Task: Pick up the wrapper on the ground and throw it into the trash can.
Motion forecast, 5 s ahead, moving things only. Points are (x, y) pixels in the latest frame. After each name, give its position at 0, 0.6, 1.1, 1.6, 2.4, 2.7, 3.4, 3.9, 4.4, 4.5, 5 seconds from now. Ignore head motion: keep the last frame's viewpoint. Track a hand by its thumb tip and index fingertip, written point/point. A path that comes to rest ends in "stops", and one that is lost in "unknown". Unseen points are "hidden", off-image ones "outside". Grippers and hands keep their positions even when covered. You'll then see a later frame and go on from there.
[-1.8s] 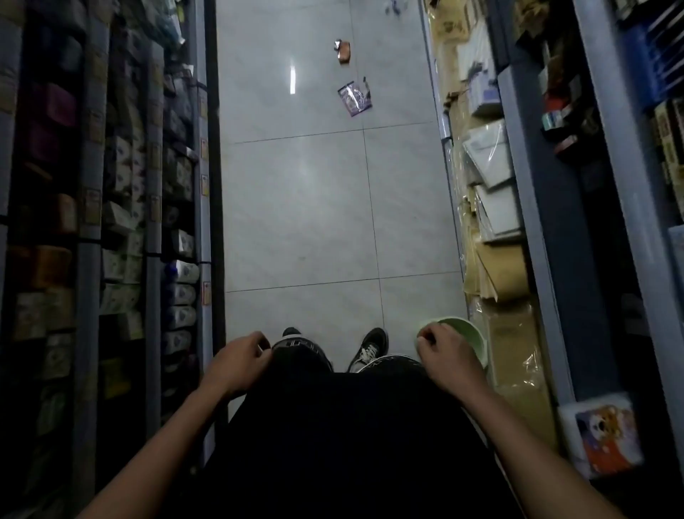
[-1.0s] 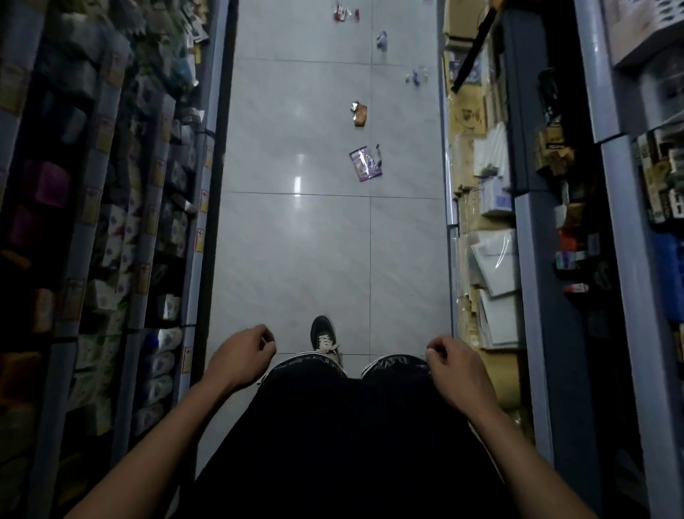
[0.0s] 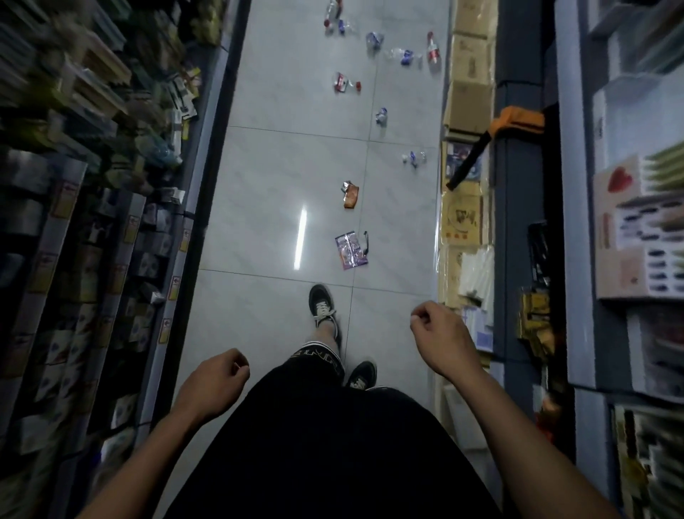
purple foil wrapper: (352, 249) (352, 249) (352, 249) (352, 249) (361, 229) (366, 205) (384, 90) (385, 115) (303, 261) (276, 286) (128, 317)
orange snack wrapper: (349, 194) (349, 194) (349, 194) (349, 194) (360, 203) (368, 179) (343, 68) (334, 36) (339, 140) (327, 162) (257, 257)
left hand: (246, 367)/(247, 371) (287, 176)/(288, 182) (345, 139)/(340, 146) (355, 193)/(354, 186) (355, 203)/(356, 202) (368, 181)/(362, 182) (341, 73)/(332, 75) (331, 43)/(324, 43) (331, 142)/(333, 141) (319, 167)/(321, 165) (258, 252)/(268, 240)
right hand: (415, 318)/(412, 321) (436, 232)/(433, 235) (424, 161)/(422, 165) (356, 237)/(359, 240) (355, 236)/(360, 239) (362, 211)/(365, 213) (391, 113)/(399, 113) (372, 142)/(379, 146) (271, 265)/(271, 273) (238, 285)/(236, 289) (119, 292)/(107, 288)

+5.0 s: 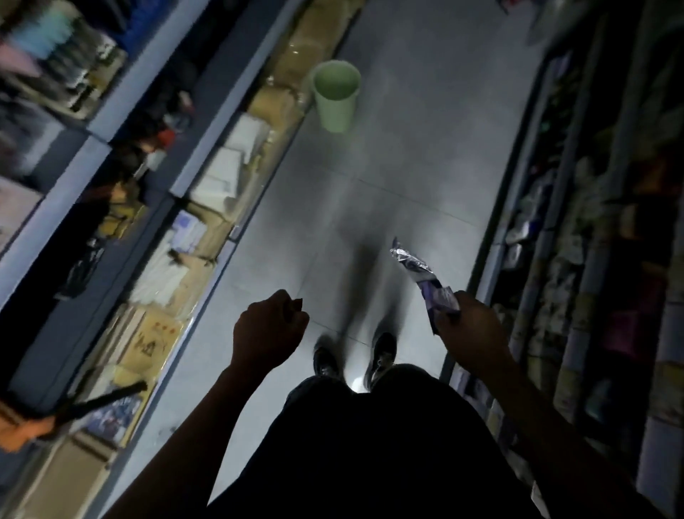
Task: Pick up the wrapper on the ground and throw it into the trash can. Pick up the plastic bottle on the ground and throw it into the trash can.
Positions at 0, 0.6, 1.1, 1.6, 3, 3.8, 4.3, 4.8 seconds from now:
purple foil wrapper: (426, 281) (456, 251) (419, 133) (454, 69) (351, 77) (331, 108) stops
orange snack wrapper: (297, 304) (338, 243) (302, 204) (339, 74) hidden (326, 122) stops
left hand: (301, 314)/(285, 321) (356, 234)/(345, 233) (315, 166)/(305, 167) (356, 14)/(344, 12) (326, 33)/(327, 42) (338, 62)/(332, 67) outside outside/(421, 8)
right hand: (437, 309)/(450, 318) (476, 258)/(480, 277) (436, 123)/(446, 126) (468, 27)/(476, 43) (353, 34)/(354, 36) (358, 61)/(358, 66) outside outside

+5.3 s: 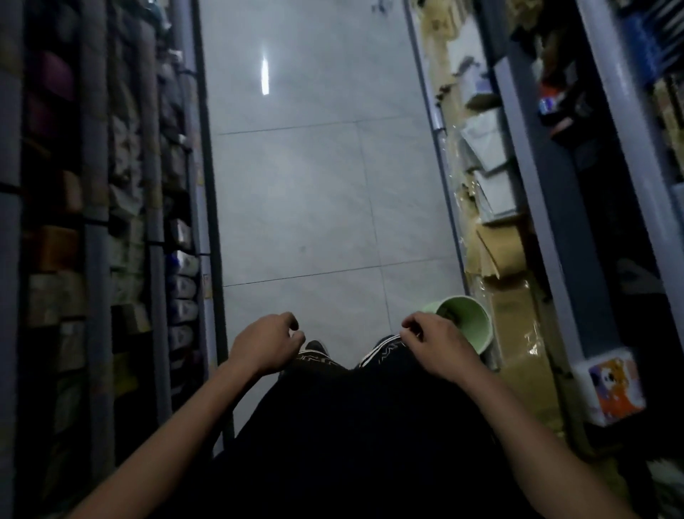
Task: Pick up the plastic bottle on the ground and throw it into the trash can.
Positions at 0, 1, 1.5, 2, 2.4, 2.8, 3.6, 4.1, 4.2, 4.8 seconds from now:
left hand: (302, 330)/(296, 326) (259, 196)/(261, 203) (296, 0)/(294, 14) outside outside outside outside outside outside outside
right hand: (401, 329)/(403, 326) (371, 127)/(371, 133) (409, 17)/(409, 25) outside outside outside outside outside outside outside

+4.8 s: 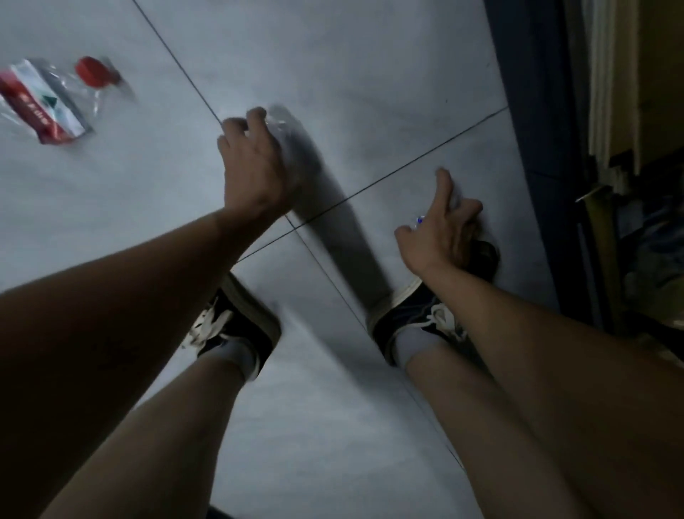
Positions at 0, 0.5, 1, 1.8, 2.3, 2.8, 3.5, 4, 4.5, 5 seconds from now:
small crushed blue-label bottle: (278, 134) outside hidden hidden hidden hidden hidden outside outside outside
flattened clear blue-label bottle: (438, 212) outside hidden hidden hidden hidden outside outside outside outside
right hand: (402, 238)/(439, 177) outside unknown

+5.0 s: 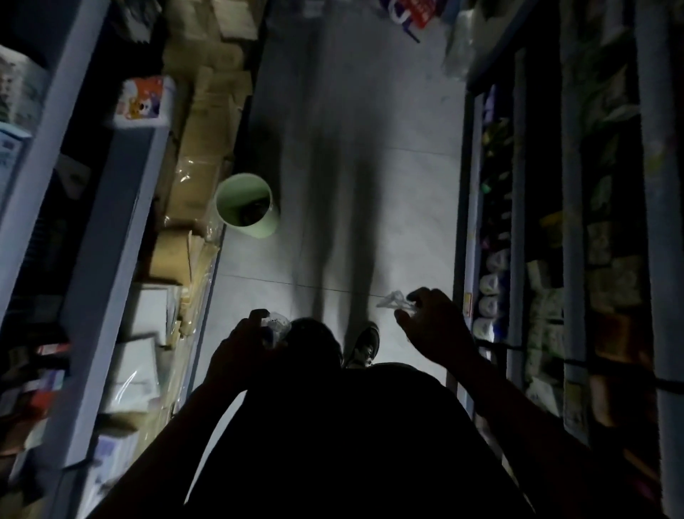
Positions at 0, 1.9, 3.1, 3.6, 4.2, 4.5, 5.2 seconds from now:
small crushed blue-label bottle: (275, 327) (223, 177) hidden hidden hidden hidden hidden
flattened clear blue-label bottle: (399, 303) (244, 154) hidden hidden hidden hidden hidden
left hand: (289, 340)/(265, 308) (228, 166)/(217, 188) (267, 128)/(262, 148) (385, 189)/(380, 207) (444, 213)/(441, 230) (415, 238)/(416, 254) (433, 392)/(433, 396)
right hand: (396, 304)/(407, 293) (236, 154)/(254, 156) (283, 96)/(279, 103) (331, 123)/(323, 136) (353, 171)/(344, 184) (323, 209)/(316, 221) (308, 413)/(303, 416)

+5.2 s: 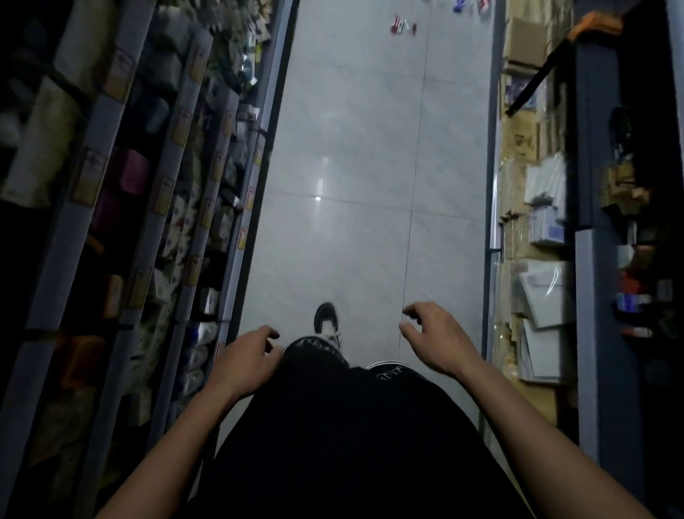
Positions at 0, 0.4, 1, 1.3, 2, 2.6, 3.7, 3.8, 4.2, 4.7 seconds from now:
long crumpled blue-label bottle: (457, 6) (457, 6) (457, 6) (457, 6) (457, 6) (457, 6) (457, 6) (457, 6) (457, 6) (445, 17)
left hand: (284, 339)/(281, 328) (355, 180)/(351, 176) (392, 75)/(384, 82) (384, 11)/(377, 21) outside outside outside outside (410, 17)/(399, 41) (408, 23)/(400, 33)
right hand: (404, 320)/(406, 310) (469, 240)/(470, 238) (503, 60)/(497, 67) outside outside outside outside outside (443, 5)/(446, 0) (447, 19)/(448, 16)

